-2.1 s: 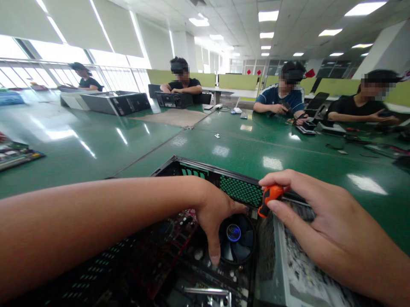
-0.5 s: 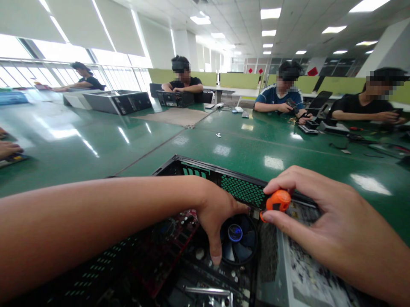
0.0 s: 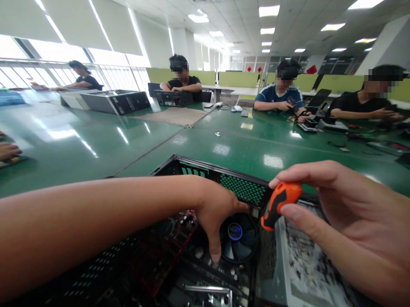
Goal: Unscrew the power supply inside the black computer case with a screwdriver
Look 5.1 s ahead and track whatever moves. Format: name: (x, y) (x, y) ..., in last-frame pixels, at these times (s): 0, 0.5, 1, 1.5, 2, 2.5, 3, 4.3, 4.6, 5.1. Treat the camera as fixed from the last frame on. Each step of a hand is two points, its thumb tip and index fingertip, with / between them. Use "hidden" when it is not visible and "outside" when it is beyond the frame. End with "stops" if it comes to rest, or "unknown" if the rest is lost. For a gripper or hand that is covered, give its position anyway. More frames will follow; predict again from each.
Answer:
orange and black screwdriver: (279, 202) (266, 232) (276, 250) (266, 241) (275, 193) (273, 193) (275, 200) (270, 190) (270, 192) (274, 195)
left hand: (213, 255)/(250, 213) (214, 255)/(248, 221) (220, 270)/(249, 220) (214, 262)/(249, 220) (220, 268)/(251, 213) (220, 266)/(252, 212) (215, 261)/(248, 216) (213, 255)/(251, 212) stops
right hand: (287, 204)/(279, 185) (277, 237)/(261, 220) (270, 277)/(280, 251) (278, 247)/(255, 232) (282, 193)/(267, 178) (279, 195)/(265, 182) (266, 202)/(271, 199) (278, 194)/(265, 176) (276, 195)/(265, 180) (273, 198)/(269, 188)

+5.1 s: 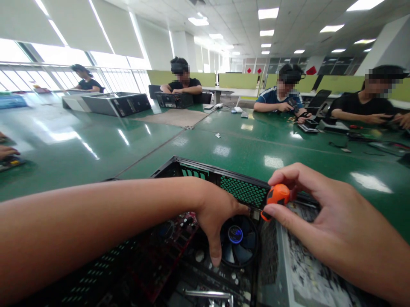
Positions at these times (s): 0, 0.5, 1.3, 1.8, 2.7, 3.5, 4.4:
orange and black screwdriver: (275, 199) (276, 222) (270, 250) (265, 240) (276, 195) (273, 197) (273, 194)
left hand: (214, 261)/(252, 216) (214, 262)/(252, 214) (215, 262)/(251, 217) (214, 264)/(239, 244) (214, 259)/(254, 214) stops
right hand: (273, 202)/(270, 192) (285, 221)/(263, 202) (273, 268)/(260, 247) (281, 246)/(251, 230) (292, 199)/(268, 180) (281, 200)/(259, 181) (284, 191)/(261, 174)

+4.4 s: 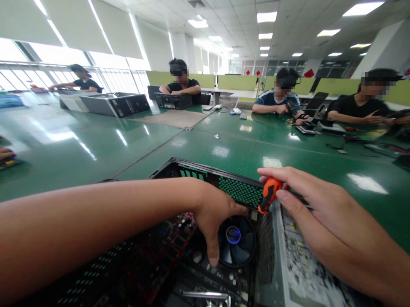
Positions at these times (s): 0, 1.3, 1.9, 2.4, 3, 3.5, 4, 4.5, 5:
orange and black screwdriver: (269, 194) (269, 192) (261, 230) (258, 231) (259, 232) (266, 242) (271, 198) (272, 198) (269, 201)
left hand: (213, 263)/(251, 214) (212, 262)/(252, 216) (210, 258)/(243, 229) (210, 265)/(236, 240) (210, 265)/(236, 244) (210, 262)/(249, 219) (216, 271)/(252, 216) (214, 267)/(251, 217) (210, 260)/(252, 216)
right hand: (279, 191)/(258, 175) (275, 189)/(259, 169) (273, 231)/(250, 217) (269, 229)/(244, 215) (272, 232)/(247, 216) (268, 258)/(258, 238) (278, 202)/(261, 189) (280, 202)/(263, 188) (275, 205)/(256, 187)

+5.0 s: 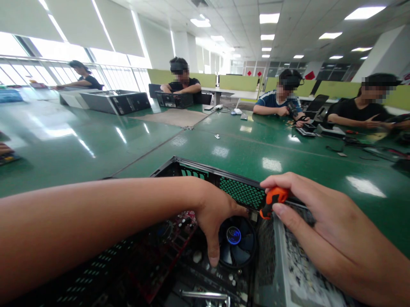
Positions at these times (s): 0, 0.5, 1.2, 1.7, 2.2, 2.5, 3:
orange and black screwdriver: (273, 201) (275, 204) (276, 225) (270, 232) (271, 244) (266, 239) (274, 242)
left hand: (212, 259)/(253, 217) (214, 266)/(251, 217) (212, 260)/(252, 218) (212, 258)/(250, 224) (213, 260)/(252, 219) (212, 264)/(245, 233) (213, 263)/(251, 222)
right hand: (279, 206)/(260, 188) (272, 207)/(262, 193) (285, 224)/(266, 205) (279, 241)/(256, 214) (270, 253)/(257, 236) (276, 245)/(249, 225) (268, 262)/(271, 244)

